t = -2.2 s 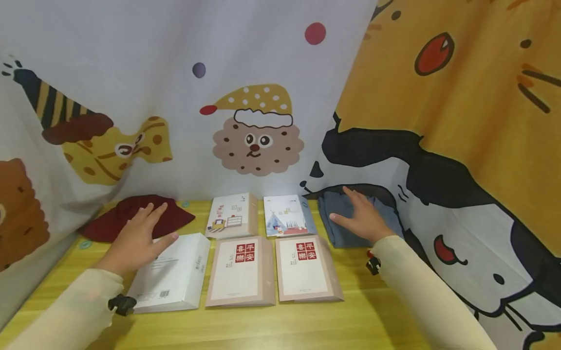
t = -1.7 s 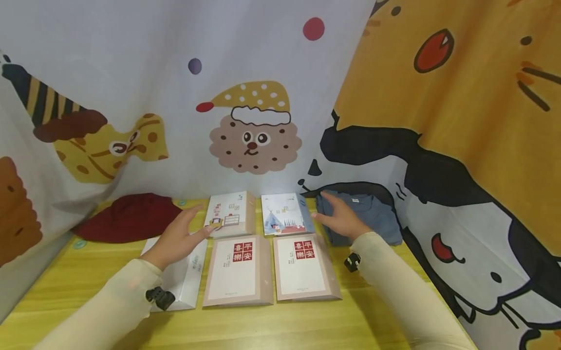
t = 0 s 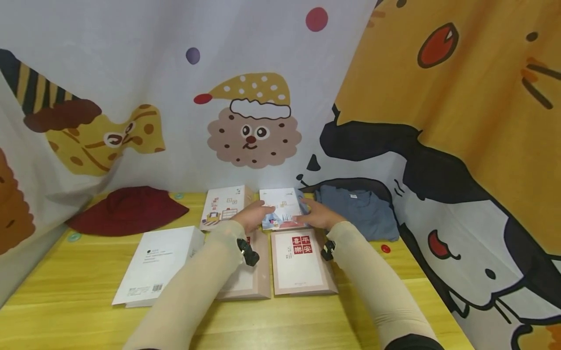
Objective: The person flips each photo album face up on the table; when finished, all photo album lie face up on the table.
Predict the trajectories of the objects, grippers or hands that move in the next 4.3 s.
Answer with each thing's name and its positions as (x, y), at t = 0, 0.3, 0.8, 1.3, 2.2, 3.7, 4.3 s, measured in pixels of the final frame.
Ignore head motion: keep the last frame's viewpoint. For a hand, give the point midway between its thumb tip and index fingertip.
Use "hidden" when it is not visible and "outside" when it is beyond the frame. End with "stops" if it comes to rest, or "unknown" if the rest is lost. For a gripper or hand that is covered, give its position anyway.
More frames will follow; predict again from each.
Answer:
photo album with blue tent illustration: (284, 208) (285, 208) (290, 207) (289, 207) (284, 207) (288, 190) (292, 196)
left hand: (270, 205) (270, 206) (275, 207) (274, 208) (270, 206) (275, 190) (281, 208)
right hand: (299, 209) (298, 208) (304, 209) (305, 210) (303, 212) (287, 193) (304, 191)

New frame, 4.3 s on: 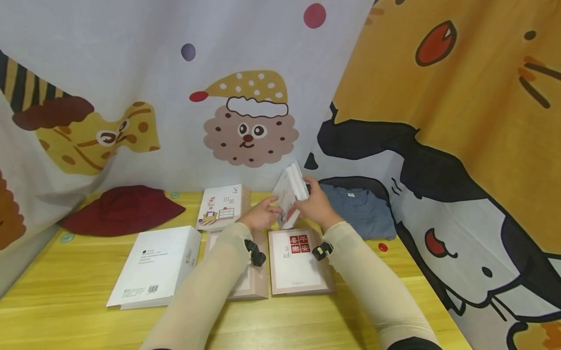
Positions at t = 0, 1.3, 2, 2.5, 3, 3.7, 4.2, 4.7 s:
photo album with blue tent illustration: (290, 195) (283, 207) stops
left hand: (279, 207) (263, 203) (216, 189) (208, 196) (201, 203) (205, 205) (206, 206) (204, 199)
right hand: (301, 191) (296, 208) (261, 201) (241, 202) (236, 209) (239, 210) (238, 209) (235, 205)

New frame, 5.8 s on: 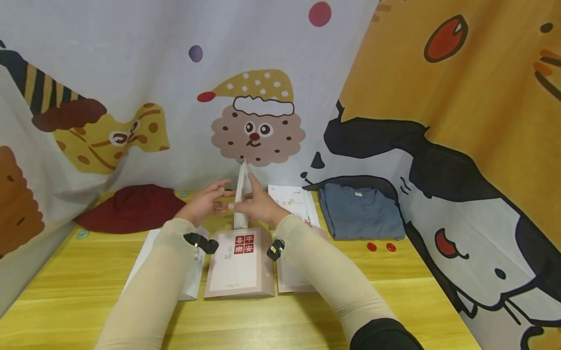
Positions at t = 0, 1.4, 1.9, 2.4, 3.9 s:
photo album with colorful furniture illustration: (242, 193) (232, 206) stops
white photo album with black text: (191, 275) (191, 275) (191, 275) (191, 275) (162, 260)
left hand: (229, 185) (205, 197) (181, 199) (152, 225) (136, 258)
right hand: (241, 188) (251, 195) (238, 203) (207, 235) (182, 262)

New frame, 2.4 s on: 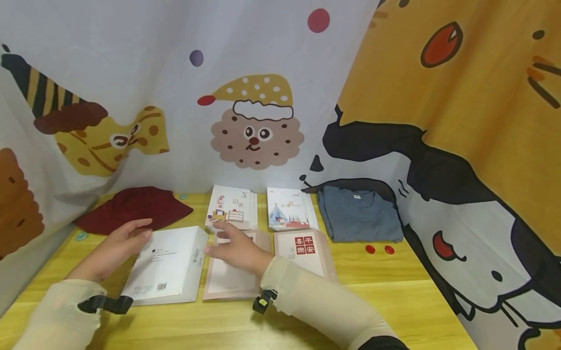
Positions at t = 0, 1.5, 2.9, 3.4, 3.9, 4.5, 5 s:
white photo album with black text: (166, 265) (160, 261) (179, 260) (169, 261) (158, 264) stops
left hand: (152, 227) (135, 259) (166, 250) (146, 256) (133, 252) (137, 248) (188, 247)
right hand: (207, 237) (181, 264) (190, 247) (196, 254) (183, 254) (188, 252) (231, 238)

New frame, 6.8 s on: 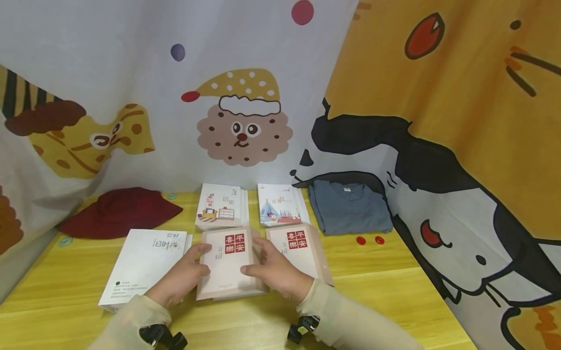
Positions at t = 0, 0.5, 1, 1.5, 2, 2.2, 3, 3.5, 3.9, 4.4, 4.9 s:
pink photo album with red characters: (229, 262) (225, 258) (232, 250) (236, 259) (234, 262) (230, 262) stops
left hand: (211, 258) (208, 251) (213, 234) (229, 248) (213, 248) (210, 244) (221, 244) (264, 253) (277, 253) (280, 250) (280, 249)
right hand: (248, 253) (244, 249) (239, 241) (252, 244) (260, 246) (254, 247) (279, 240) (311, 242) (314, 247) stops

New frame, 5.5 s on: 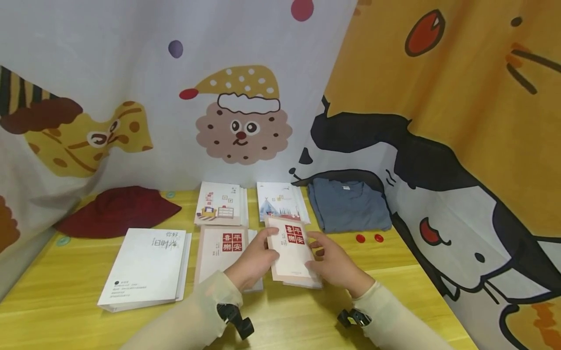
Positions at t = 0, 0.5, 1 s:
pink photo album with red characters: (292, 252) (297, 246) (303, 255)
left hand: (279, 242) (289, 232) (291, 248)
right hand: (307, 250) (308, 232) (323, 250)

